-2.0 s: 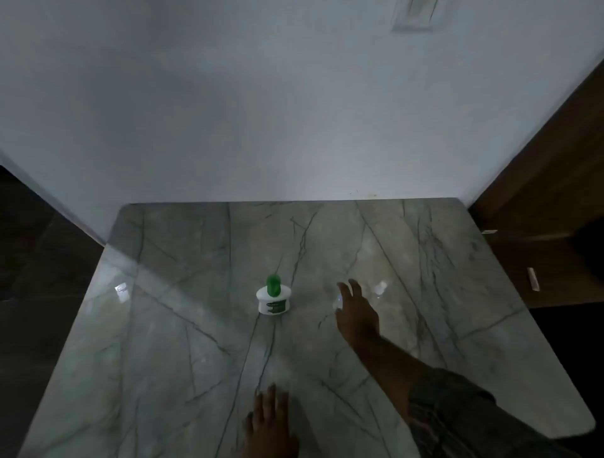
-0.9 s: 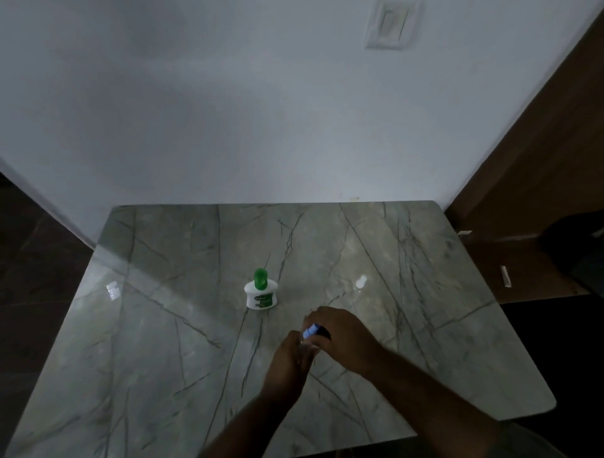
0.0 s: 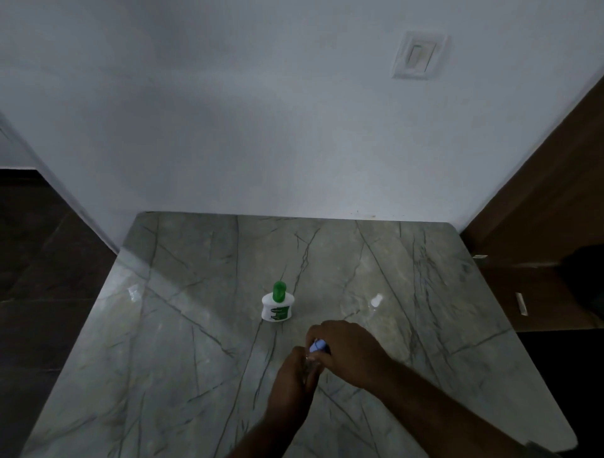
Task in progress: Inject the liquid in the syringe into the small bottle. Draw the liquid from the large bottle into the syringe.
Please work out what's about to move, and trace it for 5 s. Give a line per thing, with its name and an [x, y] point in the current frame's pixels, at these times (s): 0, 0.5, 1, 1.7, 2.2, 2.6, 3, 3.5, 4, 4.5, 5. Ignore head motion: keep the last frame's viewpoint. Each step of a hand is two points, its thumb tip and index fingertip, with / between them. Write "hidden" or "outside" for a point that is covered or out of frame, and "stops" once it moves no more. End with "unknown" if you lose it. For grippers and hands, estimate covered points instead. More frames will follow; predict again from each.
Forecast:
small clear bottle: [311, 364] [290, 363] [281, 376] [275, 323] [273, 315] stops
blue spray cap with tube: [318, 347] [370, 325] [365, 315] [358, 311] hidden hidden hidden hidden hidden hidden hidden
left hand: [322, 362]/[318, 359] [302, 369]/[295, 371] [294, 386]/[291, 374] [284, 323]/[285, 329] [281, 308]/[282, 317] [284, 305]/[285, 312] [285, 309]/[285, 313] stops
right hand: [309, 350]/[311, 345] [362, 330]/[363, 326] [360, 316]/[358, 326] [275, 287]/[274, 271] [275, 297]/[272, 284] [277, 289]/[273, 281] [278, 292]/[273, 283] stops

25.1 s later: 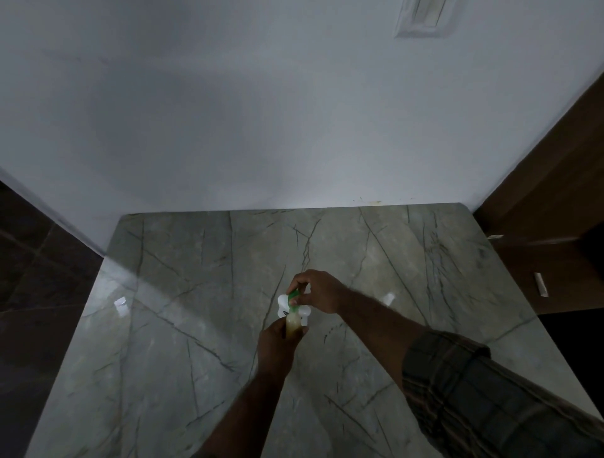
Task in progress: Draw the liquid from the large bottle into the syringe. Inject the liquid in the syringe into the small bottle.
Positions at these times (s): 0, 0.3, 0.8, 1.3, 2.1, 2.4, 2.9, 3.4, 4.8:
small clear bottle: [293, 324] [292, 322] [293, 323] [293, 323] [292, 321] [292, 322] [294, 324] [293, 327] [315, 323]
blue spray cap with tube: hidden hidden hidden hidden hidden [375, 319] [375, 319] [375, 319] [399, 315]
left hand: [307, 327]/[303, 329] [306, 325]/[304, 327] [306, 326]/[304, 326] [308, 326]/[305, 327] [304, 324]/[300, 317] [305, 326]/[302, 319] [308, 332]/[305, 322] [308, 336]/[304, 322] [333, 333]/[325, 318]
right hand: [292, 304]/[290, 295] [291, 301]/[290, 293] [291, 303]/[291, 294] [292, 303]/[292, 294] [293, 292]/[294, 288] [327, 315]/[325, 317] [392, 348]/[404, 331] [373, 321]/[378, 323] [398, 302]/[383, 310]

